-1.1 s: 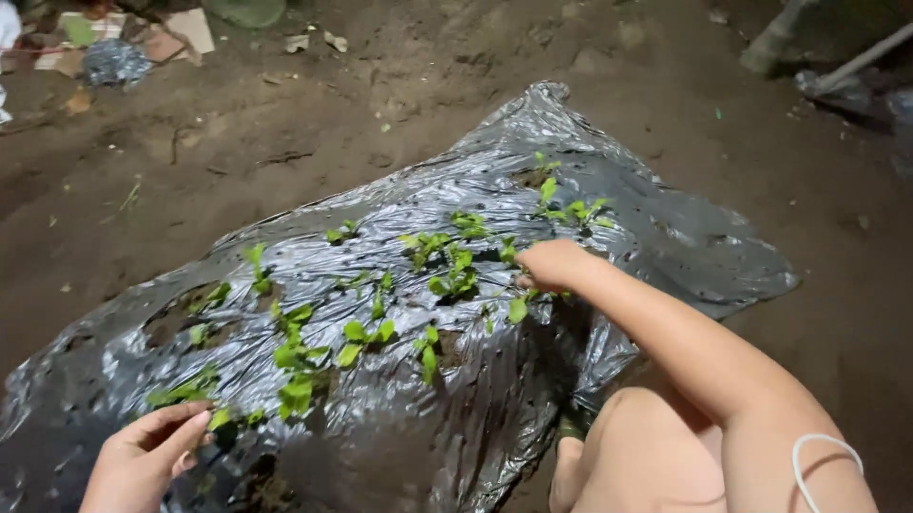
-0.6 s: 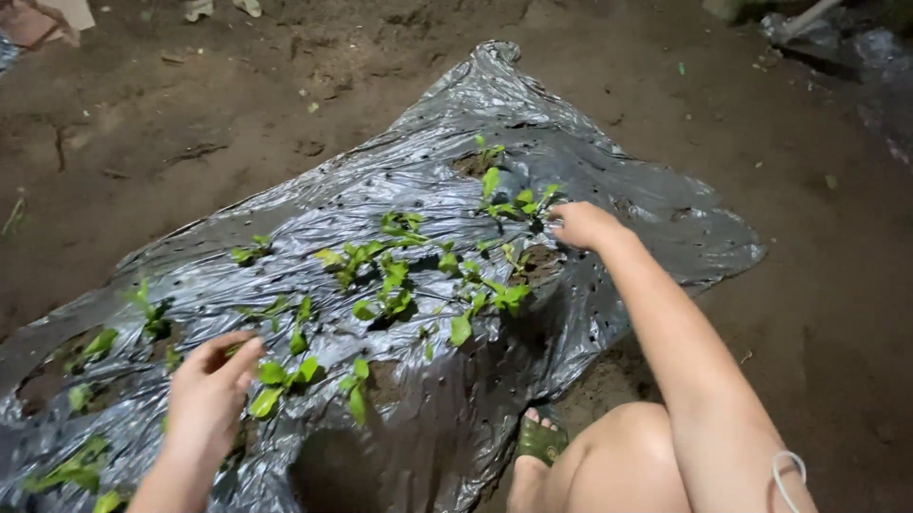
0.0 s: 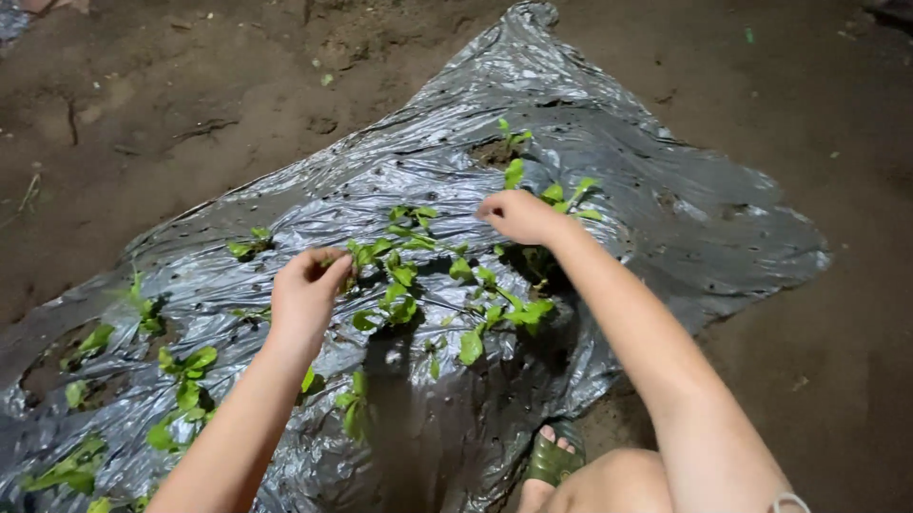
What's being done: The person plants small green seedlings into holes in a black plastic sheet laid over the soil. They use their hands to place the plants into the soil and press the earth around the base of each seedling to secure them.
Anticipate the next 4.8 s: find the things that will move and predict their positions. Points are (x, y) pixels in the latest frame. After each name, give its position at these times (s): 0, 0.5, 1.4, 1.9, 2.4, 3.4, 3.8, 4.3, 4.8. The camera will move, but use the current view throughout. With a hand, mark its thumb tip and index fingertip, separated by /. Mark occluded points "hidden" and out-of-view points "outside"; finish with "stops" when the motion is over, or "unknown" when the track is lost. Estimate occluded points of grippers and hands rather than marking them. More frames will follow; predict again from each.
left hand: (351, 260)/(345, 254) (364, 201)/(364, 196) (387, 189)/(386, 185) (415, 186)/(415, 182) (426, 191)/(426, 188) (424, 196)/(429, 198) (422, 195)/(425, 199) (428, 198)/(423, 195) (340, 254)/(329, 232)
right hand: (487, 215)/(476, 215) (431, 214)/(431, 199) (428, 195)/(430, 186) (450, 175)/(451, 166) (447, 171)/(452, 172) (445, 212)/(450, 211) (444, 199)/(446, 206) (442, 195)/(443, 206) (454, 192)/(457, 194)

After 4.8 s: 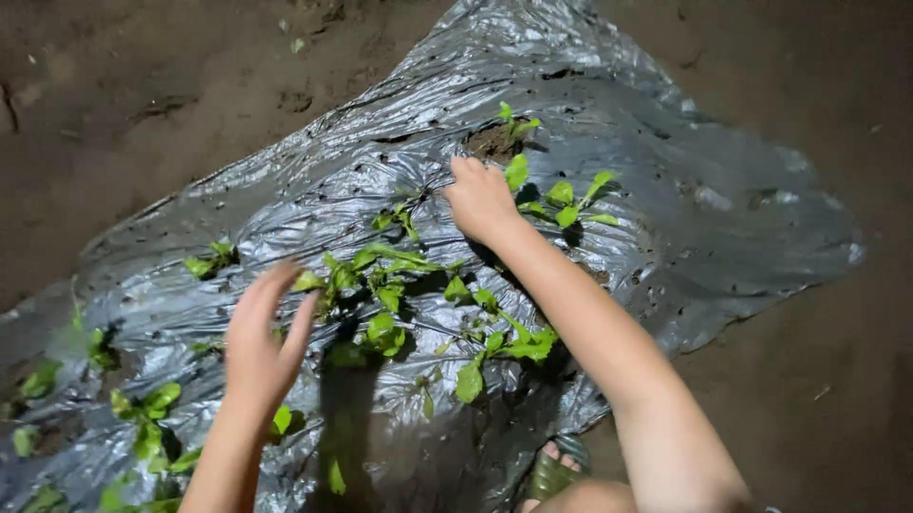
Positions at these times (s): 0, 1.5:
right hand: (452, 198)/(456, 200) (212, 395)/(176, 303)

